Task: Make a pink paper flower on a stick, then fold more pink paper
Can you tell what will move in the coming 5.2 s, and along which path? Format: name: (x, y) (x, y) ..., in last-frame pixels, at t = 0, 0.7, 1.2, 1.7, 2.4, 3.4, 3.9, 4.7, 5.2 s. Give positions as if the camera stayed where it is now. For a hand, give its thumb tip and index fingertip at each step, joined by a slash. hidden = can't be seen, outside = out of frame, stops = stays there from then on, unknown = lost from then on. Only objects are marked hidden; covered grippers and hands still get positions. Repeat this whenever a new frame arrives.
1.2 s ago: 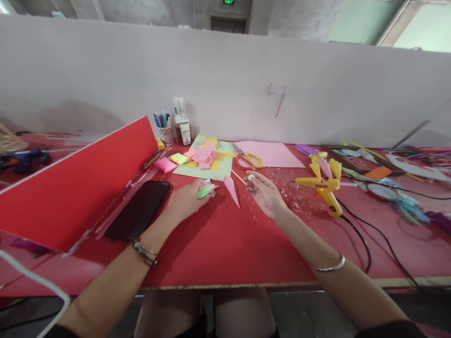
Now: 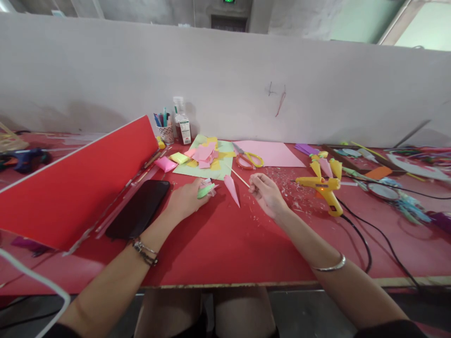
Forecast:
pink paper cone flower: (231, 188) (231, 188) (231, 188) (231, 188) (231, 188) (230, 187) (230, 186) (231, 176) (215, 182)
plastic bag of green clay: (206, 190) (206, 190) (206, 190) (206, 190) (205, 190) (205, 189) (205, 189) (205, 190) (198, 194)
left hand: (211, 193)/(202, 186) (211, 193)/(202, 184) (211, 193)/(202, 185) (210, 194)/(201, 186) (211, 193)/(201, 185) (210, 193)/(203, 180) (207, 192)/(204, 178) (215, 189)/(213, 184) (226, 196)/(227, 190)
right hand: (252, 176)/(254, 181) (251, 176)/(250, 173) (248, 178)/(248, 171) (253, 173)/(249, 178) (254, 172)/(253, 182) (232, 204)/(238, 203) (236, 201)/(243, 203) (241, 184)/(243, 191) (231, 197)/(236, 204)

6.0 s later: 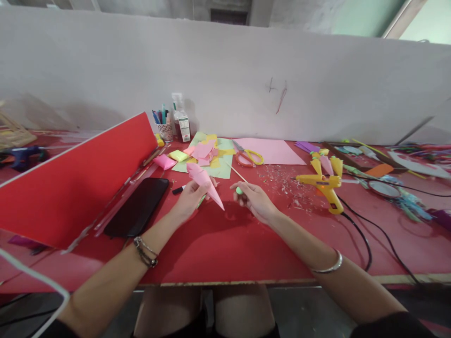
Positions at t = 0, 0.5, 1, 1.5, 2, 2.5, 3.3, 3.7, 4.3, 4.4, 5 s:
pink paper cone flower: (204, 183) (213, 194) (214, 194) (215, 196) (221, 204) stops
green clay ball: (239, 190) (244, 182) (246, 180) (243, 180) (239, 179) (237, 183) (238, 182) (238, 184) stops
left hand: (213, 181)/(209, 191) (222, 198)/(211, 208) (224, 201)/(213, 210) (224, 204)/(215, 212) (227, 216)/(214, 218) stops
right hand: (236, 182)/(232, 190) (246, 177)/(241, 177) (247, 176)/(249, 178) (243, 180)/(243, 178) (242, 181)/(241, 177) (239, 186)/(238, 181) (241, 185)/(239, 177) (238, 187)/(237, 181) (237, 189)/(237, 183) (239, 187)/(237, 180) (243, 181)/(234, 183)

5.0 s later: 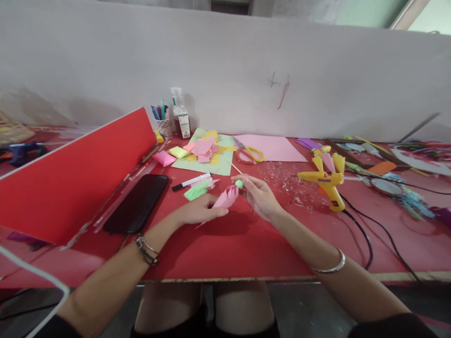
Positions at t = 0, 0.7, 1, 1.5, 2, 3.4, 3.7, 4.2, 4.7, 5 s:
pink paper cone flower: (224, 200) (225, 200) (225, 200) (224, 194) (226, 195) (224, 188) (224, 186) (227, 194) (243, 200) (246, 199)
green clay ball: (240, 183) (239, 183) (239, 184) (241, 178) (242, 180) (238, 172) (237, 170) (234, 175) (241, 175) (235, 181)
left hand: (228, 212)/(214, 217) (228, 211)/(214, 216) (230, 212)/(219, 216) (224, 190)/(226, 209) (225, 191)/(224, 211) (225, 188)/(223, 205) (226, 188)/(221, 204) (234, 202)/(225, 215) (211, 186)/(208, 177) (207, 190)/(205, 178)
right hand: (244, 178)/(234, 180) (240, 183)/(232, 184) (239, 183)/(232, 185) (244, 181)/(238, 175) (243, 181)/(239, 181) (240, 184)/(236, 163) (242, 182)/(238, 162) (230, 196)/(222, 192) (238, 185)/(248, 194) (239, 187)/(250, 196)

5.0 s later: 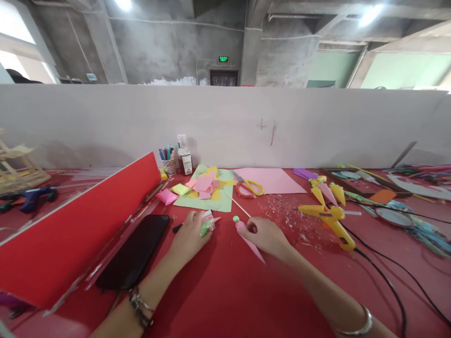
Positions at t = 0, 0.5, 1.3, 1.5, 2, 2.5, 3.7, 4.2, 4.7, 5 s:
pink paper cone flower: (249, 239) (249, 238) (249, 235) (249, 235) (249, 235) (249, 235) (227, 230) (214, 225) (220, 229) (219, 232)
green clay ball: (236, 219) (233, 219) (233, 219) (233, 219) (233, 219) (233, 219) (219, 218) (209, 204) (223, 210) (224, 214)
plastic bag of green clay: (206, 225) (219, 230) (219, 234) (214, 230) (210, 228) (210, 228) (202, 229) stops
left hand: (208, 229)/(207, 216) (223, 234)/(223, 204) (225, 236)/(227, 211) (222, 230)/(221, 210) (218, 228)/(217, 209) (215, 228)/(216, 210) (235, 237)/(234, 231) (221, 228)/(223, 233) (230, 239)/(224, 237) (232, 241)/(225, 245)
right hand: (240, 226)/(252, 235) (228, 238)/(223, 236) (246, 212)/(245, 221) (249, 207)/(251, 219) (253, 206)/(249, 210) (252, 209)/(245, 208) (228, 235)/(221, 220) (238, 226)/(227, 221) (235, 228)/(234, 228) (234, 227)/(232, 224)

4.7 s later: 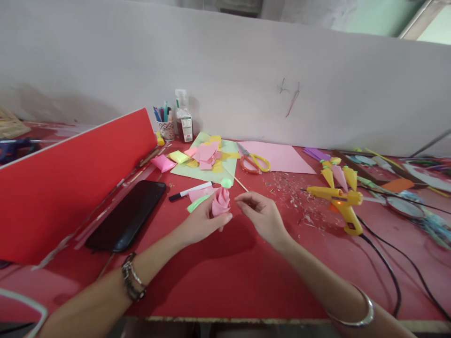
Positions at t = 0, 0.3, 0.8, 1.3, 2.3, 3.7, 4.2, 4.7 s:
pink paper cone flower: (221, 203) (220, 207) (220, 205) (223, 206) (225, 206) (230, 213) (252, 213) (248, 203)
green clay ball: (226, 183) (226, 188) (226, 184) (233, 186) (236, 189) (243, 192) (245, 183) (243, 183)
plastic bag of green clay: (199, 201) (199, 201) (199, 201) (199, 201) (199, 201) (199, 201) (209, 204) (218, 205)
left hand: (231, 215)/(225, 212) (234, 217)/(226, 220) (232, 216)/(222, 227) (234, 216)/(234, 212) (237, 216)/(240, 201) (239, 220)/(225, 244) (219, 199)/(218, 198) (220, 208)/(220, 197)
right hand: (237, 204)/(236, 203) (237, 203)/(235, 199) (239, 205)/(234, 197) (239, 206)/(237, 199) (237, 205)/(237, 202) (231, 218)/(220, 211) (246, 187)/(243, 207) (245, 189)/(249, 204)

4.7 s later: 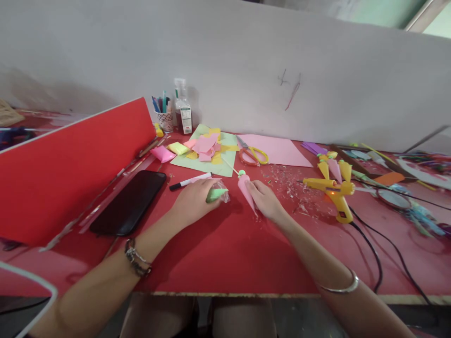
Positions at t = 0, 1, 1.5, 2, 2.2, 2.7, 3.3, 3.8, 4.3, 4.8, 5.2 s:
pink paper cone flower: (247, 192) (243, 203) stops
green clay ball: (242, 174) (238, 181) (238, 181) (238, 181) (238, 181) (238, 181) (238, 181) (238, 181) (238, 181) (238, 181) (234, 181)
small bit of green clay: hidden hidden (254, 184) (233, 191) (230, 193) (220, 195) (207, 197) hidden hidden hidden hidden
left hand: (220, 197)/(220, 187) (224, 202)/(227, 192) (219, 197)/(221, 186) (228, 197)/(228, 186) (233, 202)/(231, 192) (228, 194)/(229, 190) (229, 195)/(226, 197) (235, 205)/(219, 207) (231, 200)/(224, 201) (230, 200)/(225, 201) (224, 192)/(221, 202)
right hand: (244, 179)/(247, 194) (232, 196)/(232, 197) (253, 176)/(254, 190) (234, 193)/(236, 188) (230, 196)/(232, 192) (230, 197)/(229, 193) (241, 187)/(247, 186) (244, 182)/(242, 185) (251, 175)/(247, 179) (247, 183)/(242, 180) (242, 190)/(236, 193)

